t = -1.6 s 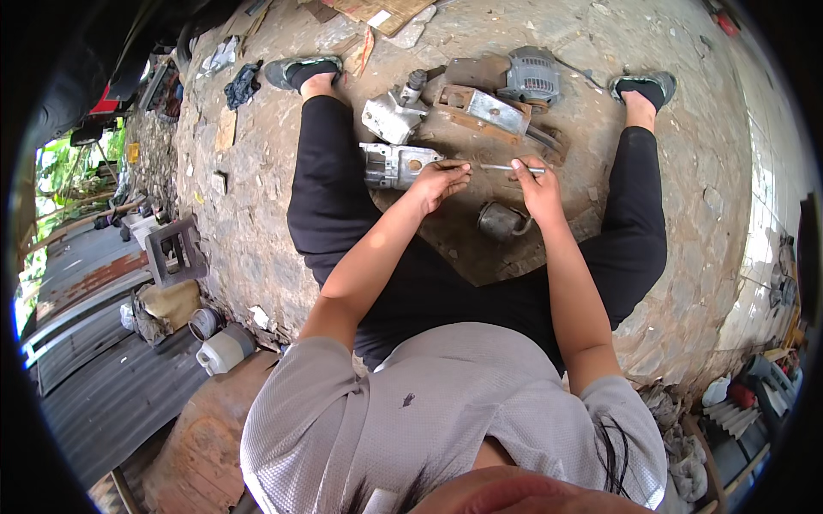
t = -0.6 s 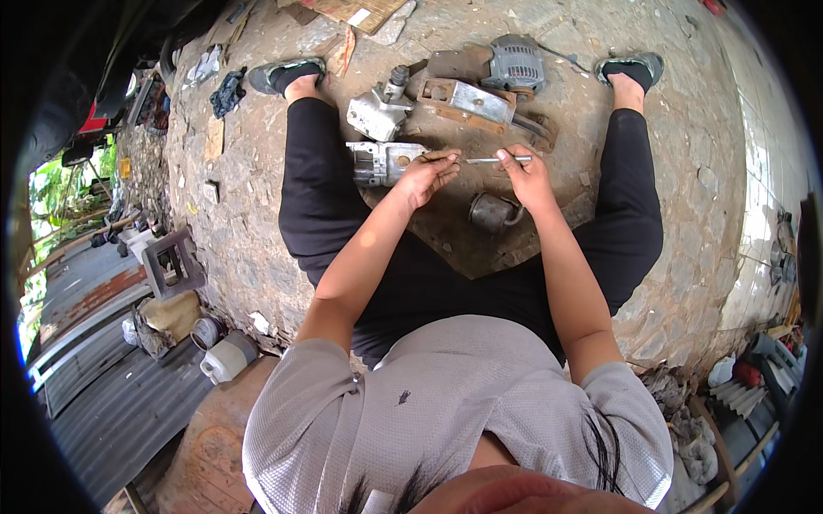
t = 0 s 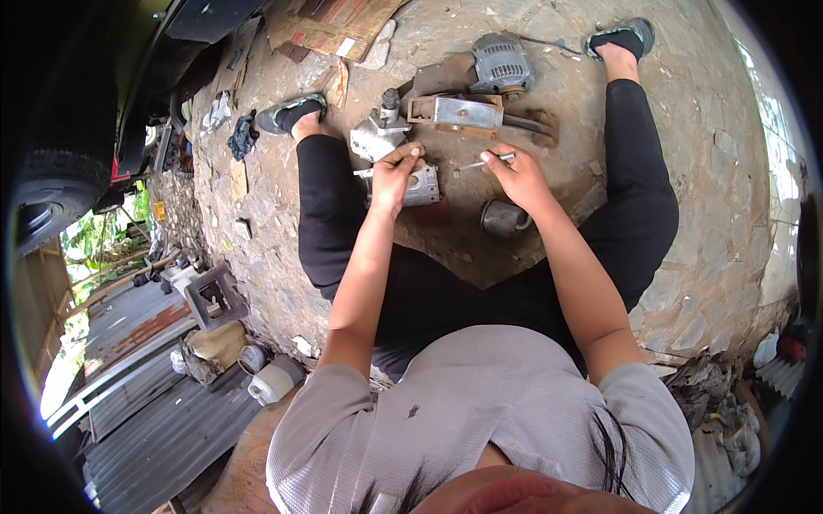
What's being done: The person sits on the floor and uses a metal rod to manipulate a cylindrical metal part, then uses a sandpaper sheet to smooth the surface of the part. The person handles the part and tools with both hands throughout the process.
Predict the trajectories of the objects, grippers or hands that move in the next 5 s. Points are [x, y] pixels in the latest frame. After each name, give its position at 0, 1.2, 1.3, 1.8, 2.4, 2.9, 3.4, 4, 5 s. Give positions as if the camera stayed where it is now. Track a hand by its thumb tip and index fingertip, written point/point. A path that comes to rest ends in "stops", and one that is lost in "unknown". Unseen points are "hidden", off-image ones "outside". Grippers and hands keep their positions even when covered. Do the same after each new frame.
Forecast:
thin silver metal rod: [489, 161] [502, 131] [505, 127] [555, 119] [543, 153] [509, 165] [513, 159] [546, 165] [510, 163]
small cylindrical metal part: [414, 153] [421, 65] [422, 65] [384, 177] [417, 200] [427, 198] [429, 197] [429, 195] [433, 190]
left hand: [416, 151]/[419, 146] [430, 75]/[427, 66] [430, 72]/[426, 63] [397, 177]/[388, 167] [431, 204]/[422, 190] [434, 207]/[423, 189] [436, 205]/[425, 187] [436, 203]/[423, 184] [444, 197]/[435, 178]
right hand: [485, 155]/[490, 160] [503, 123]/[498, 133] [509, 117]/[503, 126] [555, 105]/[547, 115] [533, 157]/[539, 155] [504, 169]/[507, 167] [506, 163]/[510, 159] [536, 169]/[543, 166] [507, 176]/[515, 158]

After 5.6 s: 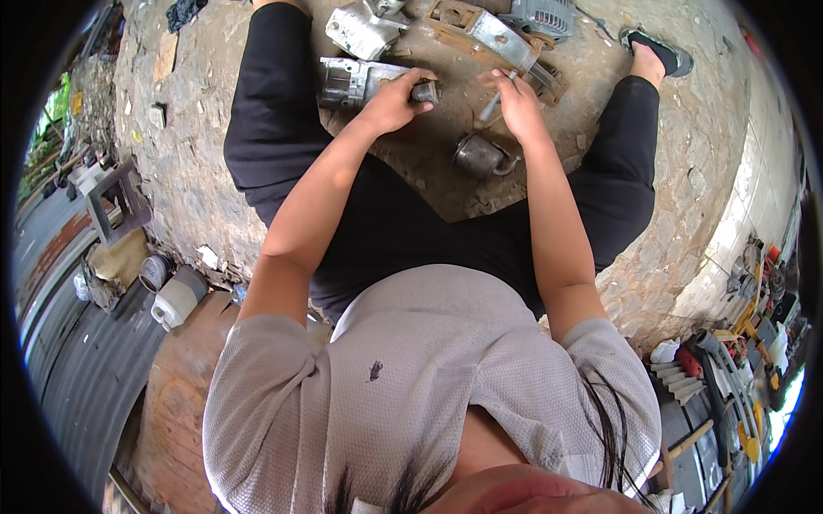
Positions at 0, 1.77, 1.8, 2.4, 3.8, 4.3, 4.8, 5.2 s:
small cylindrical metal part: [426, 93] [439, 98] [438, 97] [440, 103] stops
left hand: [432, 105]/[431, 80] [443, 94]/[447, 93] [442, 93]/[447, 93] [443, 98]/[448, 97] stops
right hand: [497, 69]/[488, 78] [518, 79]/[506, 84] [516, 78]/[503, 84] [509, 81]/[507, 86] [529, 82]/[512, 87] [535, 83]/[517, 85] [533, 82]/[516, 87] [526, 83]/[512, 88]

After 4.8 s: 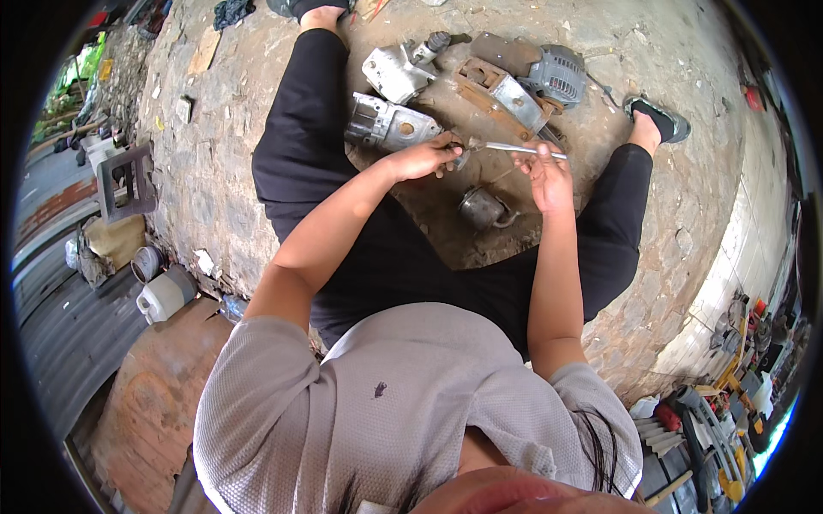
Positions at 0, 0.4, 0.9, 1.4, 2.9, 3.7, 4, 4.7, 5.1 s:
thin silver metal rod: [518, 149] [515, 151] [520, 151] [521, 151] [521, 150] [517, 140] [520, 137] [531, 138] [544, 159]
small cylindrical metal part: [458, 155] [457, 155] [455, 154] [457, 150] [456, 148] [454, 144] [452, 140] [427, 102] [472, 76]
left hand: [463, 149]/[463, 148] [462, 150]/[463, 150] [457, 149]/[460, 150] [458, 142]/[462, 147] [462, 143]/[461, 147] [456, 138]/[457, 142] [455, 136]/[456, 138] [437, 106]/[427, 98] [486, 88]/[466, 79]
right hand: [541, 144]/[525, 147] [534, 144]/[521, 147] [530, 143]/[517, 147] [530, 143]/[520, 145] [528, 142]/[519, 145] [534, 137]/[520, 139] [535, 135]/[523, 134] [542, 134]/[531, 133] [550, 153]/[542, 151]

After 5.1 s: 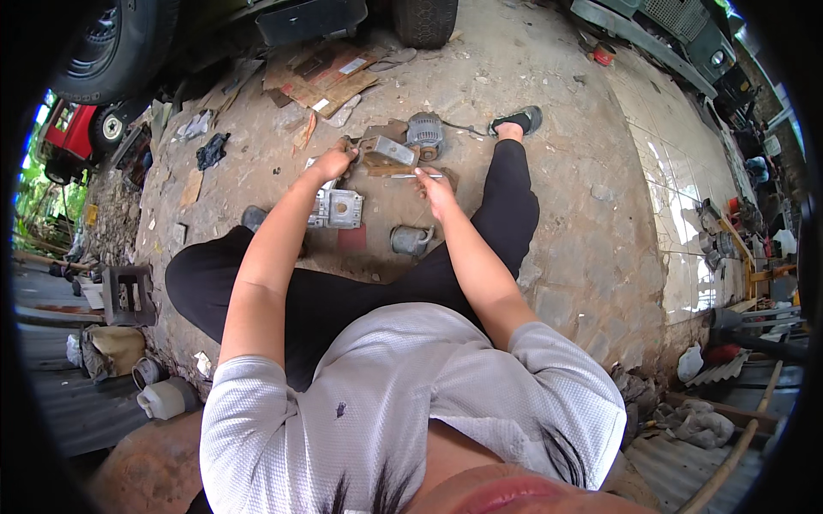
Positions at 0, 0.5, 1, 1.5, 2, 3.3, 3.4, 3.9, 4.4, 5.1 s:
thin silver metal rod: [417, 176] [417, 170] [390, 123] [368, 108] [384, 96] [360, 101] [362, 99] stops
small cylindrical metal part: [350, 149] [371, 153] [341, 159] [296, 147] [307, 115] [303, 98] [303, 97] [305, 99] stops
left hand: [358, 150]/[349, 155] [371, 154]/[367, 162] [342, 153]/[353, 161] [295, 142]/[298, 140] [300, 104]/[313, 108] [305, 98]/[304, 94] [305, 98]/[303, 95] [308, 99]/[307, 95] [304, 96]/[306, 96] [299, 100]/[302, 99]
right hand: [416, 169]/[414, 173] [409, 163]/[412, 168] [382, 120]/[381, 124] [357, 100]/[357, 109] [369, 91]/[368, 95] [348, 102]/[346, 99] [350, 99]/[347, 97] [353, 94]/[349, 97] [350, 95]/[347, 97] [352, 96]/[353, 96]

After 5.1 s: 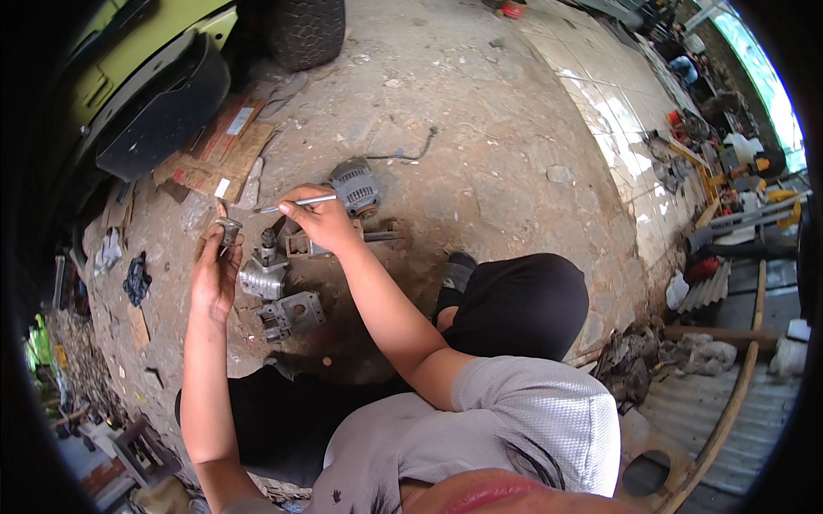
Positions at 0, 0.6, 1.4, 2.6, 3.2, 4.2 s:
thin silver metal rod: [298, 203] [317, 186] [311, 196] [322, 193] [311, 200] [294, 211]
small cylindrical metal part: [228, 231] [246, 202] [234, 210] [243, 232] [237, 235] [231, 230]
left hand: [219, 232]/[222, 225] [232, 201]/[242, 185] [217, 209]/[225, 195] [233, 236]/[234, 216] [228, 237]/[231, 219] [211, 231]/[229, 223]
right hand: [280, 209]/[281, 205] [300, 189]/[298, 188] [304, 193]/[297, 192] [319, 190]/[312, 187] [298, 201]/[293, 197] [279, 211]/[277, 211]

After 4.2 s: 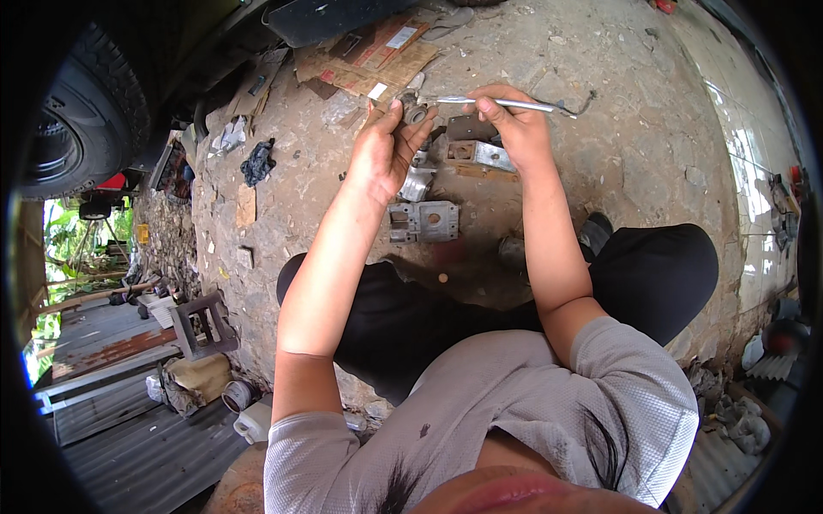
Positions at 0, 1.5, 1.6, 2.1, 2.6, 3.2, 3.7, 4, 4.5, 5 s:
thin silver metal rod: [492, 102] [490, 102] [488, 103] [477, 109] [479, 105] [451, 119] [440, 131] [447, 119] stops
small cylindrical metal part: [411, 108] [399, 93] [397, 95] [402, 98] [398, 100] [382, 100] [369, 104] [379, 104] [391, 106] [394, 106]
left hand: [391, 102]/[409, 102] [374, 86]/[407, 86] [374, 88]/[408, 86] [380, 83]/[404, 88] [382, 87]/[401, 89] [375, 91]/[387, 91] [368, 93]/[376, 95] [363, 89]/[386, 92] [374, 94]/[395, 98] [379, 90]/[406, 92]
right hand: [481, 96]/[473, 98] [474, 99]/[468, 94] [473, 101]/[467, 95] [453, 109]/[457, 103] [464, 109]/[460, 104] [441, 116]/[431, 110] [432, 133]/[419, 119] [454, 120]/[428, 109] [460, 115]/[436, 104] [465, 113]/[438, 106]

